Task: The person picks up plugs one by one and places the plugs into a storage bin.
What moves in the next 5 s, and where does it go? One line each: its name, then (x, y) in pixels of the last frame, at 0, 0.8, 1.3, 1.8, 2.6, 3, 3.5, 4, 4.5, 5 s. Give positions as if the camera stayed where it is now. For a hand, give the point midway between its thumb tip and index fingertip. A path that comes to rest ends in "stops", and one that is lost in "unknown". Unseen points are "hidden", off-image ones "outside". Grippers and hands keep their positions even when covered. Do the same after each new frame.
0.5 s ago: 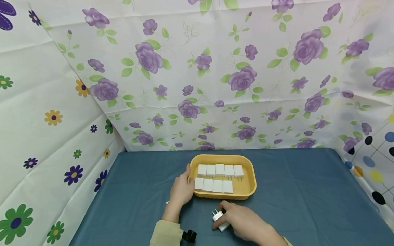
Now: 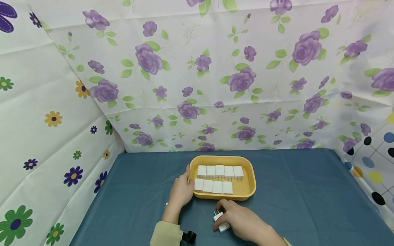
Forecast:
white plug: (221, 222) (224, 223) (237, 195) (240, 182) hidden hidden (237, 188) stops
left hand: (188, 169) (188, 169) (188, 169) (188, 169) (188, 169) (189, 170) (189, 169) (177, 172) (178, 199) (179, 200)
right hand: (216, 223) (217, 223) (226, 192) (232, 178) (232, 182) (232, 183) (250, 168) (250, 172) stops

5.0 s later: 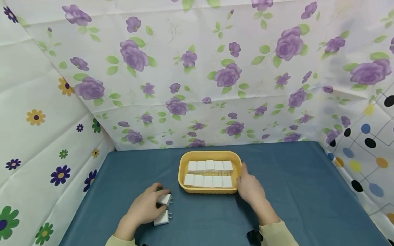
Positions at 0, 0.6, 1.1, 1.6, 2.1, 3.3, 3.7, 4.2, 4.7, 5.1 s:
white plug: (164, 199) (161, 197) (162, 195) (161, 192) (172, 174) hidden hidden hidden (189, 166) (189, 166)
left hand: (169, 196) (162, 194) (167, 191) (162, 190) (176, 171) (192, 167) (192, 166) (194, 163) (181, 166) (168, 197)

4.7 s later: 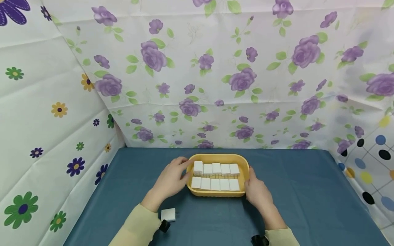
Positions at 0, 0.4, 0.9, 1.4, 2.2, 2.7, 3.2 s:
white plug: (168, 215) (168, 215) (168, 215) (170, 207) (170, 206) (185, 189) (209, 170)
left hand: (190, 166) (177, 196) (172, 215) (173, 198) (176, 204) (190, 184) (211, 167)

